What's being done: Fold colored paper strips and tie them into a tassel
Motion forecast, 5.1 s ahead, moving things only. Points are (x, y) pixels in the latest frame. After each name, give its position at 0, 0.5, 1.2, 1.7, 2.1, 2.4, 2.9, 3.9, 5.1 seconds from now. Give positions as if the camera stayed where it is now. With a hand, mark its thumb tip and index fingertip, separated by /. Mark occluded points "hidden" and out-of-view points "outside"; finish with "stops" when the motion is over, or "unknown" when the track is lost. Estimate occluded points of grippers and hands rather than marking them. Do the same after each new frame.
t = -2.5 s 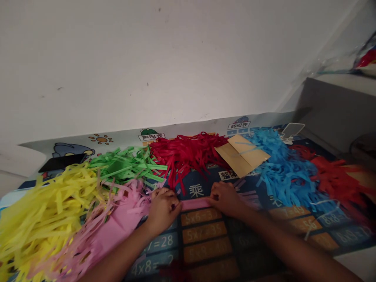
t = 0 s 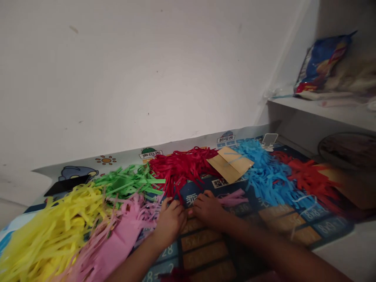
pink fringed paper tassel: (190, 210) (192, 212) (213, 239) (202, 264) (197, 254) (182, 247) (181, 276) outside (200, 277)
left hand: (187, 214)/(189, 217) (183, 213)/(186, 214) (188, 235)/(202, 232) (196, 241)/(204, 236) (189, 236)/(194, 233) (185, 226)/(189, 233) (192, 231)/(197, 230) (195, 244)/(194, 237) (195, 254)/(202, 255)
right hand: (196, 211)/(198, 211) (202, 209)/(203, 210) (201, 228)/(203, 235) (199, 231)/(200, 233) (216, 210)/(214, 212) (245, 178)/(243, 180) (208, 222)/(207, 218) (195, 239)/(195, 234) (205, 249)/(200, 253)

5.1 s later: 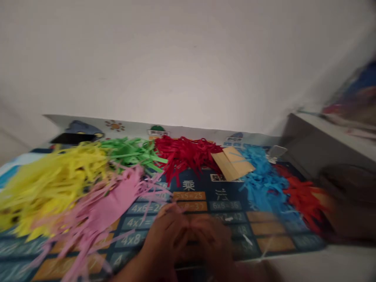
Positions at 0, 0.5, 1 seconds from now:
pink fringed paper tassel: (185, 247) (183, 240) (180, 234)
right hand: (194, 226)/(189, 228) (291, 206)/(282, 204) (287, 205)/(278, 204)

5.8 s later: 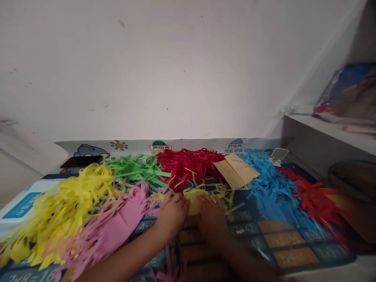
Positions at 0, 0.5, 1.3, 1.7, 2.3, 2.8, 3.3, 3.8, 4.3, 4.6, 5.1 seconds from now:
yellow fringed paper tassel: (194, 203) (196, 208) (196, 210) (196, 210) (198, 208) (196, 204) (195, 204) (198, 203) (194, 203) (195, 207) (197, 207)
left hand: (184, 205)/(188, 203) (206, 252)/(198, 207) (187, 207)/(185, 213) (185, 206)/(183, 211) (190, 214)/(191, 216) (187, 211)/(186, 212) (185, 202)/(181, 210) (185, 205)/(188, 205) (188, 207)/(188, 211) (184, 209)/(185, 212) (184, 208)/(187, 209)
right hand: (200, 211)/(197, 201) (198, 222)/(192, 220) (205, 203)/(206, 209) (203, 202)/(205, 206) (208, 209)/(202, 207) (206, 213)/(203, 207) (204, 197)/(208, 202) (204, 201)/(206, 200) (201, 205)/(200, 205) (207, 205)/(208, 206) (206, 204)/(207, 205)

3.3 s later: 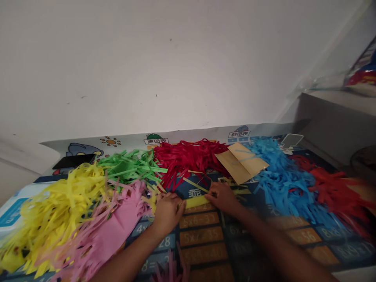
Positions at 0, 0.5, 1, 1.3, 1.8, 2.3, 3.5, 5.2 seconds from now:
yellow fringed paper tassel: (196, 201) (198, 200) (194, 201) (196, 205) (198, 204) (196, 204) (212, 231) (209, 280)
left hand: (184, 200)/(181, 209) (184, 203)/(187, 203) (188, 206)/(188, 210) (183, 208)/(185, 211) (183, 207)/(187, 207) (190, 205)/(192, 209) (194, 231)/(208, 229) (206, 247)/(211, 245)
right hand: (206, 193)/(210, 197) (206, 198)/(207, 196) (202, 202)/(202, 202) (209, 202)/(210, 203) (208, 201)/(208, 202) (199, 203)/(201, 202) (204, 222)/(203, 223) (207, 240)/(214, 241)

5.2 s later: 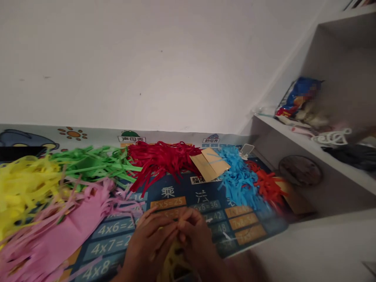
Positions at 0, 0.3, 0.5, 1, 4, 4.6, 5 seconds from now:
yellow fringed paper tassel: (175, 257) (160, 238) (152, 227) (154, 254) (160, 242) (141, 264) (140, 265)
thin white string: hidden hidden hidden hidden (258, 212) (173, 226) (156, 230)
right hand: (176, 225)/(182, 227) (215, 183)/(213, 182) (218, 180)/(216, 180) (177, 218)/(178, 216) (256, 203)/(250, 206) (176, 205)/(173, 213) (161, 225)/(156, 231)

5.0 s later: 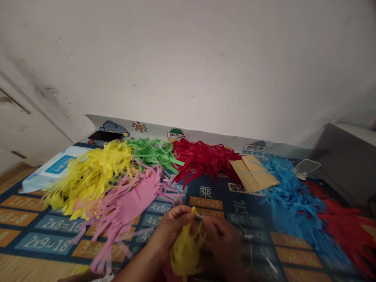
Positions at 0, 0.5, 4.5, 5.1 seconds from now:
yellow fringed paper tassel: (187, 246) (192, 251) (164, 231) (164, 231)
left hand: (195, 215)/(191, 212) (201, 220)/(195, 220) (155, 157)/(154, 153) (153, 155)/(153, 151)

